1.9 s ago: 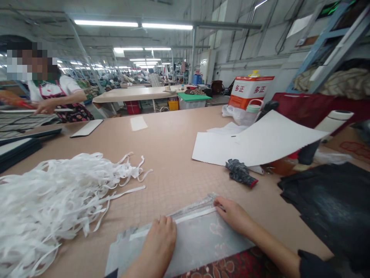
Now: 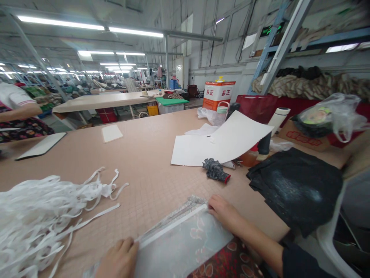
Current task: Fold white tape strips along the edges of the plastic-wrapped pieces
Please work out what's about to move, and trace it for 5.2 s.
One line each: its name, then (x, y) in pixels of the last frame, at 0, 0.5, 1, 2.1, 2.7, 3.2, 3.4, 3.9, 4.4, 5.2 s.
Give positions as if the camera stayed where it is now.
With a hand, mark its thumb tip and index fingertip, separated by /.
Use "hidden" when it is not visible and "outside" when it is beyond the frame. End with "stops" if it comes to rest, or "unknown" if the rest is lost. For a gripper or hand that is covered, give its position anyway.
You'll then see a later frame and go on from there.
gray-backed floral fabric piece: (168, 246) (179, 241) (174, 238) (172, 238) (173, 238) (173, 237) (171, 239) (170, 249) (162, 266) (161, 267)
white tape strip: (170, 227) (161, 233) (163, 231) (162, 233) (162, 232) (161, 232) (158, 233) hidden hidden hidden
left hand: (136, 251)/(146, 249) (201, 207)/(199, 205) (199, 211)/(202, 206) (199, 211)/(203, 205) (199, 212)/(203, 204) (196, 211)/(200, 207) (193, 211)/(196, 212) (166, 236)/(170, 234) outside outside/(99, 274)
right hand: (212, 209)/(210, 211) (209, 206)/(207, 202) (207, 203)/(205, 203) (205, 196)/(201, 196) (211, 211)/(199, 201) (207, 200)/(198, 196) (207, 211)/(197, 206) (205, 218)/(196, 217) (208, 218)/(197, 219) outside

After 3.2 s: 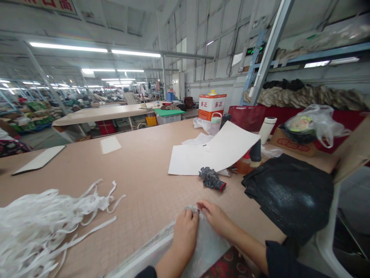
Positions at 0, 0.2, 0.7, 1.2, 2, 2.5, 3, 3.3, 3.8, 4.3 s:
gray-backed floral fabric piece: (170, 250) (168, 252) (168, 263) outside outside outside outside outside outside outside
left hand: (193, 221)/(198, 217) (190, 222)/(193, 222) (163, 249)/(167, 247) outside outside outside outside outside outside outside
right hand: (204, 210)/(195, 206) (203, 220)/(194, 215) (202, 228)/(193, 227) (205, 229)/(194, 230) outside outside outside outside outside (132, 270)/(130, 275)

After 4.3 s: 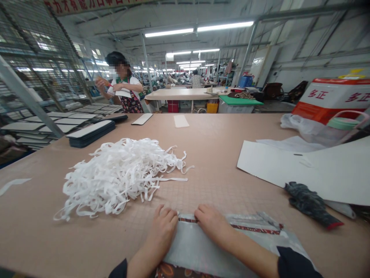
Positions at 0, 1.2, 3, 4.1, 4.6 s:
gray-backed floral fabric piece: hidden (224, 245) (237, 242) (225, 242) (225, 242)
white tape strip: hidden hidden hidden (242, 175) (244, 201)
right hand: (201, 219)/(198, 221) (248, 232)/(241, 231) (294, 234)/(285, 231) (278, 179)/(277, 181) (253, 206)/(245, 198)

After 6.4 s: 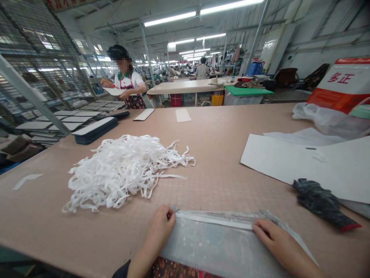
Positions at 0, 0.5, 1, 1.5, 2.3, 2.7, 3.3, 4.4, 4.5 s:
gray-backed floral fabric piece: (213, 244) (213, 244) (213, 244) (213, 244) (213, 244) (213, 244) (213, 244) (255, 231) (255, 231)
white tape strip: (213, 221) (215, 219) (211, 217) (209, 216) (224, 213) (223, 216) (224, 216) (229, 215) (229, 215)
left hand: (172, 216)/(173, 218) (173, 218)/(180, 216) (183, 223)/(195, 216) (224, 233)/(230, 228) (222, 226)/(236, 221) (217, 227)/(229, 222) unknown
right hand: (255, 227)/(254, 234) (254, 224)/(257, 233) (255, 223)/(254, 229) (258, 223)/(259, 226) (294, 227)/(291, 227) (258, 237)/(250, 230) (302, 237)/(295, 237) (293, 225)/(290, 225) (291, 222)/(290, 224)

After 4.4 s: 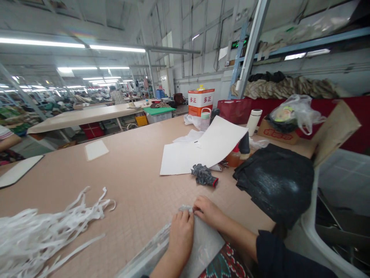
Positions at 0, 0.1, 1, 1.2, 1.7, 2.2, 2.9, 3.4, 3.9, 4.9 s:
gray-backed floral fabric piece: (165, 253) (165, 253) (165, 255) (165, 256) (160, 260) (158, 266) (163, 268) (157, 275) outside outside
white tape strip: (155, 249) (155, 249) (155, 249) (155, 250) (146, 256) hidden hidden hidden hidden hidden
left hand: (189, 222)/(193, 216) (189, 222)/(193, 215) (189, 222)/(193, 215) (189, 222)/(193, 215) (183, 227)/(187, 225) (172, 241)/(176, 237) (165, 243)/(169, 244) (140, 276)/(149, 264) outside outside
right hand: (196, 212)/(195, 214) (195, 211)/(195, 213) (194, 208)/(193, 207) (195, 204)/(191, 205) (195, 221)/(186, 222) (193, 231)/(183, 225) (186, 232)/(180, 233) (196, 222)/(193, 227) (147, 268)/(145, 271) outside

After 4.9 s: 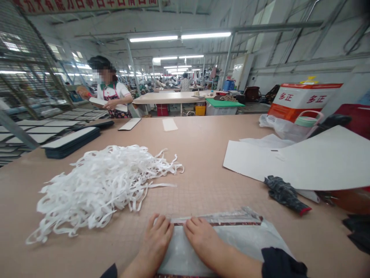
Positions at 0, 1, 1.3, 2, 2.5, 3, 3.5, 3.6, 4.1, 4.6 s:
gray-backed floral fabric piece: (211, 249) (212, 246) (213, 246) (211, 248) (210, 248) (209, 249) (210, 248) (210, 247) (208, 242) (213, 245)
left hand: (170, 231)/(175, 228) (162, 234)/(168, 233) (161, 234)/(165, 230) (163, 229)/(164, 226) (163, 230)/(166, 229) (160, 234)/(169, 225) (161, 232)/(169, 224) (161, 232)/(170, 225) (160, 230)/(170, 223) (174, 225)/(178, 214)
right hand: (190, 236)/(187, 233) (170, 228)/(169, 232) (173, 231)/(171, 233) (175, 230)/(169, 220) (169, 219)/(165, 223) (167, 220)/(164, 220) (168, 214)/(165, 215) (171, 216)/(168, 218) (231, 233)/(226, 229) (248, 229)/(242, 229)

